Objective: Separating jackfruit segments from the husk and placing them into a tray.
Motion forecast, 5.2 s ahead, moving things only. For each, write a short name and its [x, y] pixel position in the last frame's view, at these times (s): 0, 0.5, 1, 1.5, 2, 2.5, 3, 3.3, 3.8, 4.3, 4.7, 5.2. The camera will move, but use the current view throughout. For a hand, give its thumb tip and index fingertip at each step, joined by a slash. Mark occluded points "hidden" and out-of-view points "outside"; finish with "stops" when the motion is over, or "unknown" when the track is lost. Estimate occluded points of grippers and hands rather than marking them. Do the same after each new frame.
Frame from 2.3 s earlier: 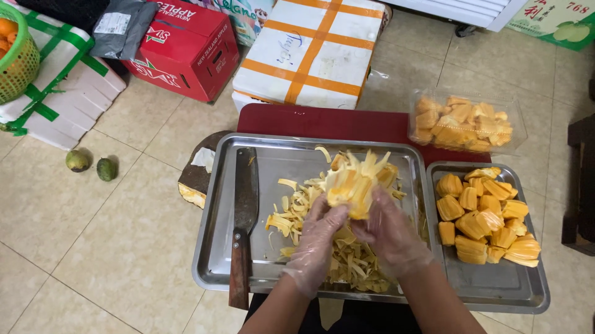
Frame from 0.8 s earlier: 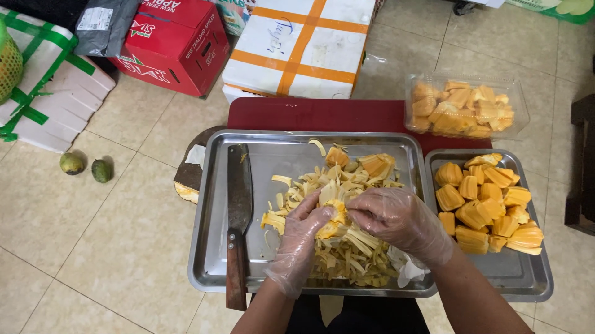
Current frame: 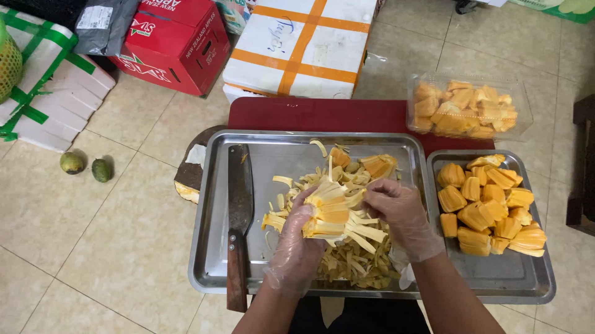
yellow jackfruit segment: [327, 213] [324, 206] [319, 214] [322, 211] [298, 189] [291, 191] [327, 214] [331, 221] [334, 223] [317, 202] [319, 193] [323, 199]
left hand: [311, 208]/[317, 186] [314, 211]/[317, 182] [298, 200]/[324, 188] [300, 198]/[320, 195] [284, 181]/[286, 167] [272, 180]/[287, 172] [315, 203]/[322, 194] [322, 207]/[328, 199] [324, 207]/[331, 203] [294, 190]/[314, 182] [295, 192]/[305, 170] [306, 197]/[307, 169]
right hand: [364, 195]/[364, 201] [353, 204]/[351, 175] [343, 208]/[342, 204] [346, 208]/[348, 202] [332, 226]/[340, 218] [379, 191]/[379, 179] [340, 200]/[340, 191] [342, 204]/[343, 199] [353, 197]/[351, 199] [379, 187]/[379, 190] [338, 221]/[336, 206] [346, 210]/[348, 200]

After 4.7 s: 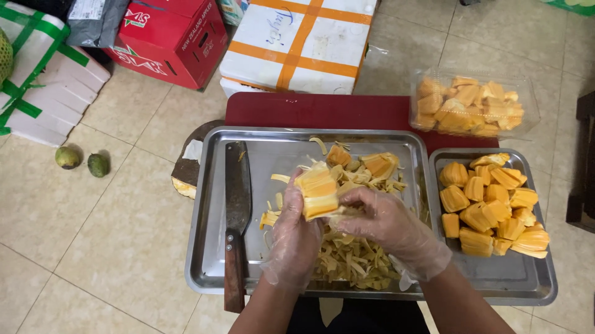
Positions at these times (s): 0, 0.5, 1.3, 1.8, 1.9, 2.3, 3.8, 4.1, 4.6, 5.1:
yellow jackfruit segment: [318, 192] [322, 199] [316, 198] [321, 201] stops
left hand: [293, 191]/[303, 168] [304, 198]/[305, 166] [330, 208]/[296, 175] [340, 212]/[310, 170] [338, 211]/[311, 171] [322, 204]/[308, 173] [319, 198]/[303, 174] [317, 197]/[307, 179] [303, 191]/[308, 184] [309, 192]/[307, 186]
right hand: [338, 222]/[335, 205] [346, 210]/[348, 200] [344, 216]/[343, 198] [359, 210]/[350, 207] [356, 207]/[350, 207] [367, 209]/[364, 205] [346, 216]/[342, 182] [353, 220]/[341, 185] [341, 210]/[348, 193] [344, 204]/[348, 208]

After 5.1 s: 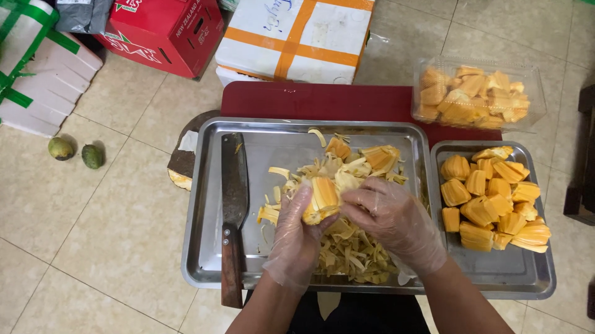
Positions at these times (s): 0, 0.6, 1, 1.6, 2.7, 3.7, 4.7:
yellow jackfruit segment: [322, 199] [325, 203] [324, 202] [310, 203] [325, 208] [324, 207] [326, 221]
left hand: [307, 187]/[306, 180] [313, 192]/[308, 184] [315, 193]/[306, 188] [297, 183]/[314, 184] [313, 186]/[329, 197] [309, 187]/[326, 195] [314, 199]/[328, 194]
right hand: [344, 200]/[348, 205] [348, 202]/[350, 206] [356, 204]/[351, 205] [380, 175]/[377, 160] [343, 217]/[346, 212] [345, 198]/[351, 202] [347, 206]/[339, 205]

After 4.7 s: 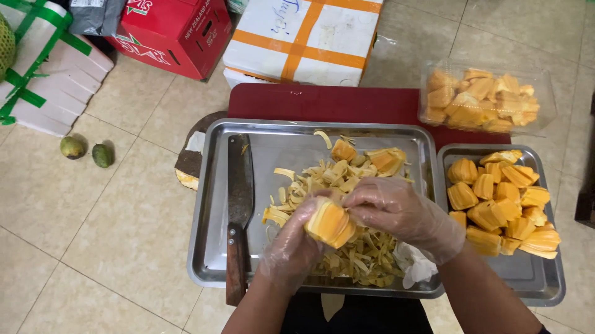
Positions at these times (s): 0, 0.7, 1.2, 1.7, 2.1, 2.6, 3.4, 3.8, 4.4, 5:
yellow jackfruit segment: [330, 223] [330, 205] [315, 193] [316, 194] [320, 203] [312, 198] [325, 191] [332, 196] [334, 206] [331, 234]
left hand: [318, 201]/[332, 196] [325, 198]/[328, 184] [291, 185]/[320, 171] [291, 186]/[326, 174] [303, 194]/[321, 181] [297, 182]/[309, 178] [281, 182]/[322, 176] [326, 191]/[330, 179] [328, 192]/[332, 190] [321, 199]/[343, 252]
right hand: [351, 208]/[344, 207] [356, 192]/[349, 193] [335, 200]/[335, 197] [333, 204]/[335, 199] [354, 187]/[356, 192] [343, 189]/[356, 168] [348, 193]/[354, 174] [333, 216]/[336, 169] [345, 210]/[339, 185] [374, 208]/[346, 211]

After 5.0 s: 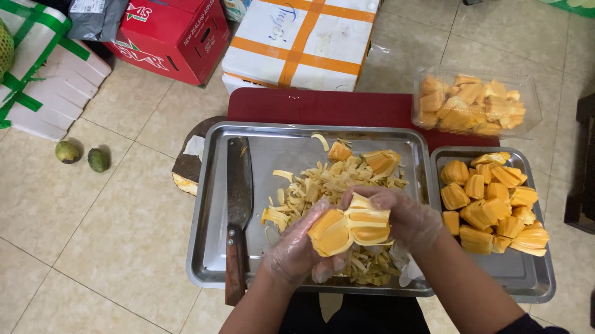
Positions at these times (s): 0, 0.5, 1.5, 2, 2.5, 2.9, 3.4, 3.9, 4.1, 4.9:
yellow jackfruit segment: [330, 232] [305, 193] [304, 193] [314, 189] [322, 193] [324, 194] [325, 198] [327, 210] [330, 213] [335, 227]
jackfruit segment with pale fibre strips: [368, 221] [387, 195] [377, 169] stops
left hand: [320, 198]/[342, 250] [282, 189]/[308, 179] [287, 193]/[298, 181] [302, 198]/[305, 178] [324, 213]/[307, 185] [326, 217]/[307, 189] [325, 213]/[312, 189] [310, 204]/[313, 191] [317, 209]/[320, 196] [334, 223]/[334, 203]
right hand: [371, 205]/[344, 210] [404, 199]/[389, 172] [368, 183]/[376, 155] [332, 206]/[339, 201] [351, 202]/[345, 199] [346, 197]/[351, 202] [362, 184]/[366, 194] [385, 168]/[382, 161] [352, 202]/[343, 194] [355, 224]/[353, 222]

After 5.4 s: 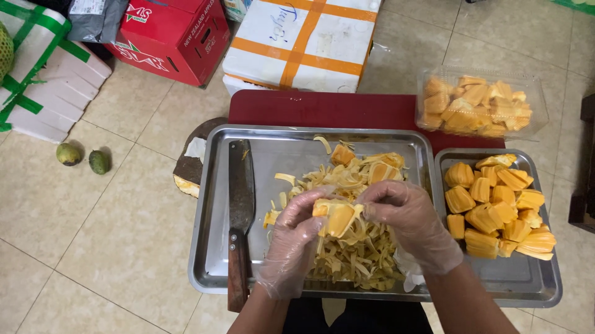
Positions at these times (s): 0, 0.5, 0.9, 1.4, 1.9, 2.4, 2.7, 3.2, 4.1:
yellow jackfruit segment: [336, 217] [328, 201] [333, 202] [326, 212] [308, 220] [327, 202] [325, 199] [330, 202] [384, 224]
left hand: [324, 220]/[323, 194] [326, 215]/[316, 188] [326, 217]/[315, 191] [311, 206]/[323, 193] [299, 201]/[322, 188] [313, 204]/[314, 188] [333, 222]/[303, 170] [342, 225]/[290, 174] [382, 235]/[380, 206]
right hand: [361, 211]/[362, 205] [366, 197]/[358, 171] [350, 203]/[348, 189] [362, 201]/[346, 199] [352, 199]/[351, 187] [342, 204]/[348, 203] [351, 219]/[364, 159] [373, 205]/[357, 183] [385, 243]/[377, 203]

